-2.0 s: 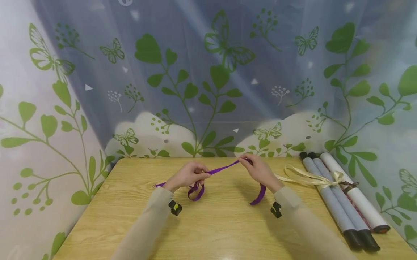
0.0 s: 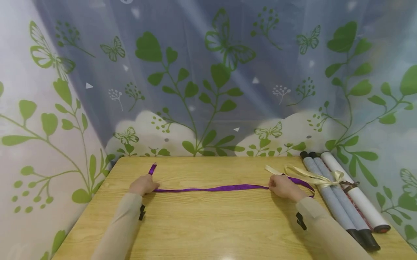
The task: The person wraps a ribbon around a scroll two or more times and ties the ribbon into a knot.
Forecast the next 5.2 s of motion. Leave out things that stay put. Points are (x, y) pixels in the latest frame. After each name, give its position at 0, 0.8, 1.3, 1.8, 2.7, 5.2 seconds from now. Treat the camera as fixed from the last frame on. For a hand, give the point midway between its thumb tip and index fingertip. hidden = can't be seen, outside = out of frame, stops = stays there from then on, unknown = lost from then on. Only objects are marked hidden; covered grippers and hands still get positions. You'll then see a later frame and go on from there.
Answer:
left hand: (159, 183) (152, 189) (169, 186) (184, 182) (194, 184) (183, 182)
right hand: (266, 184) (270, 186) (279, 175) (287, 177) (253, 185) unknown

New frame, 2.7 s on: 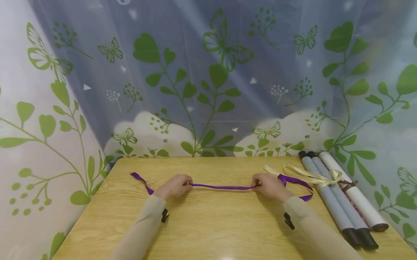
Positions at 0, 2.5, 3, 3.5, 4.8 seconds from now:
white scroll with red trim: (351, 188) hidden hidden (344, 177) (280, 180)
left hand: (193, 185) (182, 182) (182, 183) (184, 183) (194, 183)

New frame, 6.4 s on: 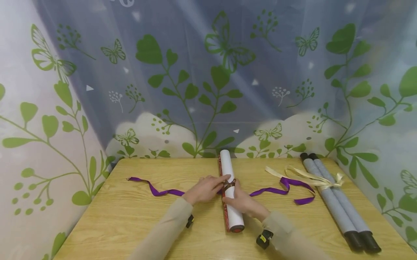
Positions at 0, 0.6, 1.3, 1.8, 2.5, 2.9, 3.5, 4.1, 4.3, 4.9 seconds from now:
purple ribbon: (255, 193) (255, 193) (255, 193) (214, 191) (214, 186) (214, 185) (216, 184) (216, 181) (216, 181) (225, 159)
left hand: (226, 178) (223, 180) (216, 181) (200, 186) (200, 183) (200, 181) (200, 176) (200, 174) (206, 170) (222, 156)
right hand: (227, 184) (223, 187) (226, 182) (241, 189) (244, 183) (244, 182) (248, 176) (247, 171) (242, 166) (228, 155)

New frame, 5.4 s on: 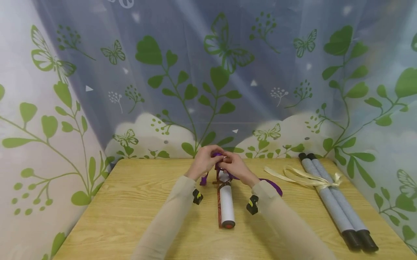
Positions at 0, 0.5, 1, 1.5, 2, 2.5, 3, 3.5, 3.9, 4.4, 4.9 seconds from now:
purple ribbon: (221, 158) (222, 165) (224, 166) (227, 168) (225, 172) (220, 170) stops
left hand: (223, 153) (213, 157) (223, 165) (222, 171) (221, 176) (209, 174) (206, 169) (223, 162) (216, 162) (209, 163) (207, 162)
right hand: (219, 156) (222, 156) (223, 155) (225, 153) (225, 150) (227, 150) (227, 148) (225, 148) (228, 149) stops

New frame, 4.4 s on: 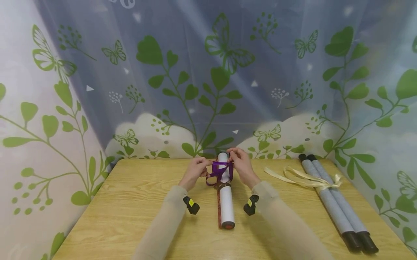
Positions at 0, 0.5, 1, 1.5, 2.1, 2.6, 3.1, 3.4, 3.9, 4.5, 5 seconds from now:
purple ribbon: (220, 169) (220, 169) (223, 166) (225, 169) (224, 175) stops
left hand: (210, 163) (207, 162) (198, 164) (190, 165) (177, 167) (181, 161) (201, 170) (213, 172) (215, 176) (211, 177) (215, 164)
right hand: (229, 151) (230, 150) (238, 148) (255, 145) (272, 154) (279, 159) (250, 168) (234, 174) (232, 175) (233, 175) (239, 177)

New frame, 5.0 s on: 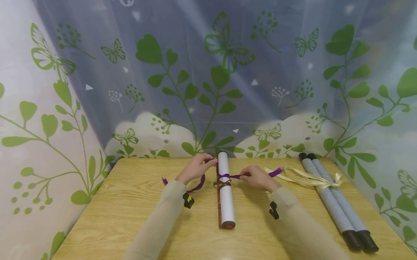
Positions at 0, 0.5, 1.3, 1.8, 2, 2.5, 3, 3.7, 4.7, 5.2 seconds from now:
left hand: (215, 163) (218, 156) (220, 155) (220, 154) (221, 154) (221, 154) (221, 154) (211, 160) (217, 157) (226, 173)
right hand: (239, 176) (244, 177) (239, 153) (231, 146) (226, 145) (219, 155) (215, 159) (217, 159) (219, 156) (222, 158)

